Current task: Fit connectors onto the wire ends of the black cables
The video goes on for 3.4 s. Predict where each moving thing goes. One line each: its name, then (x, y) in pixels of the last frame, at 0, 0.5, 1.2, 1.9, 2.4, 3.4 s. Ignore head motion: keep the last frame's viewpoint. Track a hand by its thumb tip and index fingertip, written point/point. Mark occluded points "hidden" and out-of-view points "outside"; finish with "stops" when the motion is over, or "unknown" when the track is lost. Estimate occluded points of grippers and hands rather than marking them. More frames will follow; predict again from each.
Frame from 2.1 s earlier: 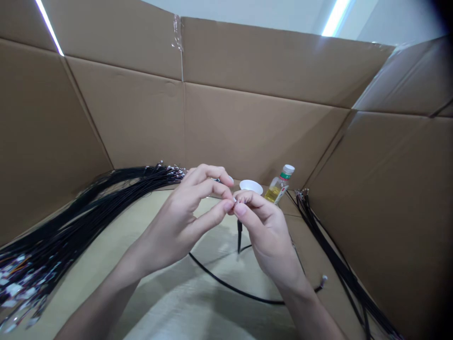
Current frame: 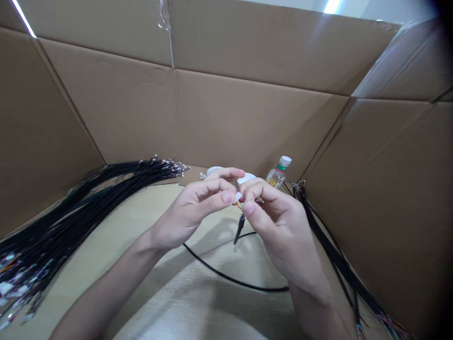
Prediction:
left hand: (239, 193)/(239, 210) (241, 194)/(244, 212) (240, 191)/(244, 207) (237, 190)/(239, 203) (235, 192)/(232, 203) (236, 192)/(235, 203)

